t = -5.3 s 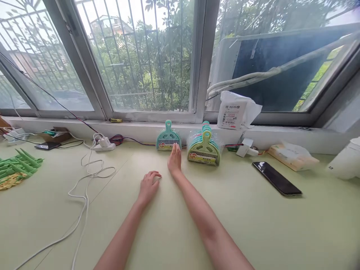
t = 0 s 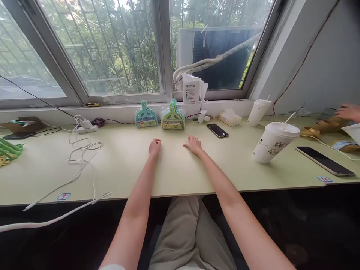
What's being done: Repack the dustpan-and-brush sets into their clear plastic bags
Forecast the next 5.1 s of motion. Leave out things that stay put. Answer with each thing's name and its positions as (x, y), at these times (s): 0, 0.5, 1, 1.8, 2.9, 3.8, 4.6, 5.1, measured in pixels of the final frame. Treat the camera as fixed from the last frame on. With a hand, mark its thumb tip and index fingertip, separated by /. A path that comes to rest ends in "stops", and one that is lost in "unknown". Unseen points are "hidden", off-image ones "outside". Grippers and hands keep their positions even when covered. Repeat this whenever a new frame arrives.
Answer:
light green dustpan: (172, 119) (172, 119) (172, 121) (172, 140) (176, 136) (175, 146) (185, 136) (172, 139)
small green brush with grey bristles: (172, 120) (172, 120) (172, 122) (172, 141) (177, 137) (177, 146) (186, 135) (174, 141)
colourful paper label strip: (172, 125) (172, 125) (172, 128) (173, 149) (182, 142) (185, 144) (192, 138) (198, 134)
clear plastic bag: (172, 118) (172, 118) (172, 120) (171, 139) (175, 135) (173, 147) (149, 134) (144, 137)
left hand: (160, 144)/(162, 142) (161, 135)/(160, 130) (166, 134)/(166, 131) (166, 139)/(168, 139) (167, 141)/(170, 137) (151, 132)/(154, 133) (149, 137)/(135, 133) (166, 137)/(165, 136)
right hand: (184, 144)/(188, 136) (180, 137)/(185, 127) (182, 134)/(184, 128) (186, 144)/(183, 141) (183, 140)/(184, 140) (184, 141)/(185, 142) (195, 138)/(195, 138) (200, 133)/(199, 141)

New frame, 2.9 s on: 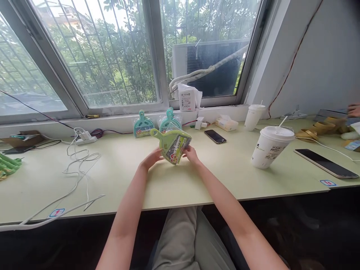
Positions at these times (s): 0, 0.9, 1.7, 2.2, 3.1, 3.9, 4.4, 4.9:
light green dustpan: (173, 144) (173, 154) (182, 144) (169, 147) (179, 158) (167, 156) stops
small green brush with grey bristles: (174, 145) (174, 154) (183, 143) (171, 149) (180, 160) (198, 161) (200, 159) (197, 162)
colourful paper label strip: (179, 150) (182, 153) (188, 146) (194, 141) (225, 151) stops
clear plastic bag: (172, 143) (169, 155) (145, 144) (140, 146) stops
left hand: (164, 150)/(167, 145) (148, 141)/(151, 142) (147, 146)/(133, 143) (163, 145)/(162, 145) (174, 151)/(177, 151) (156, 150)/(157, 152) (140, 145)/(144, 149) (157, 148)/(151, 149)
right hand: (181, 148)/(181, 148) (181, 149)/(183, 150) (192, 145)/(192, 145) (197, 140)/(196, 148) (186, 149)/(185, 153) (199, 146)/(199, 151) (217, 138)/(211, 141) (192, 152)/(197, 151)

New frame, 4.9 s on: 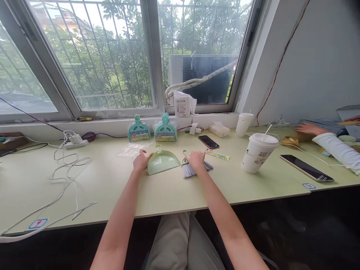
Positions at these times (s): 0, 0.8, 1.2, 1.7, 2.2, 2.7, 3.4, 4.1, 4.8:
light green dustpan: (163, 161) (183, 164) (183, 161) (182, 161) (184, 161) (185, 160) (169, 152) (161, 154) (165, 147)
small green brush with grey bristles: (191, 167) (185, 160) (183, 159) (182, 159) (184, 159) (187, 161) (170, 155) (162, 156) (167, 148)
colourful paper label strip: (218, 155) (218, 155) (218, 155) (218, 155) (218, 155) (218, 155) (218, 155) (183, 154) (173, 157)
left hand: (152, 154)/(146, 154) (168, 160)/(167, 151) (172, 165)/(174, 157) (169, 165)/(174, 163) (168, 164)/(172, 165) (171, 155)/(170, 148) (162, 153)/(162, 150) (156, 152)/(155, 150) (164, 153)/(161, 148)
right hand: (187, 157)/(192, 157) (181, 159)/(181, 156) (180, 161)/(179, 159) (180, 162)/(178, 160) (180, 161)/(178, 160) (182, 155)/(181, 149) (193, 154)/(198, 151) (182, 152)/(181, 151) (166, 163)/(161, 157)

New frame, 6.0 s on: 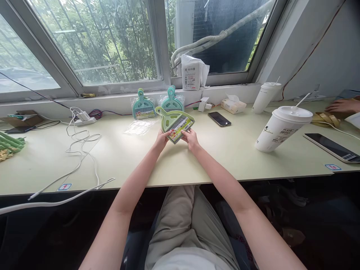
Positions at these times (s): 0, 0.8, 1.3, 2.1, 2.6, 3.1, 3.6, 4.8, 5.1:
left hand: (173, 131)/(169, 124) (172, 131)/(169, 124) (173, 132)/(172, 126) (175, 132)/(173, 125) (175, 133)/(173, 125) (175, 133)/(173, 124) (175, 133)/(172, 124) (169, 126)/(173, 126) (146, 135)/(144, 129)

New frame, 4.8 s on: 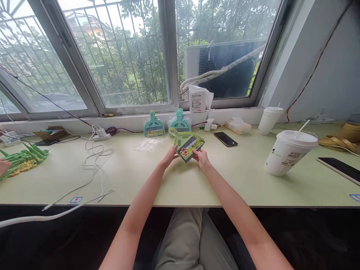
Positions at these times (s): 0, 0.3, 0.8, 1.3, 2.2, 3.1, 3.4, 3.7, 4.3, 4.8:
light green dustpan: (187, 144) (188, 145) (188, 145) (187, 145) (188, 147) (187, 149) (183, 153) (182, 152) (184, 149) (184, 149)
small green brush with grey bristles: (188, 144) (189, 145) (189, 145) (189, 145) (189, 147) (188, 149) (184, 152) (184, 151) (185, 148) (185, 148)
clear plastic bag: (149, 145) (148, 145) (160, 144) (161, 145) (163, 144) (159, 149) (154, 150) (159, 142) (160, 137) (163, 139)
left hand: (178, 144)/(182, 144) (156, 152)/(155, 146) (152, 154)/(158, 150) (152, 150)/(156, 145) (160, 151)/(166, 149) (163, 153)/(165, 153) (157, 152)/(161, 146) (158, 149)/(162, 143) (164, 147)/(169, 139) (173, 148)/(175, 137)

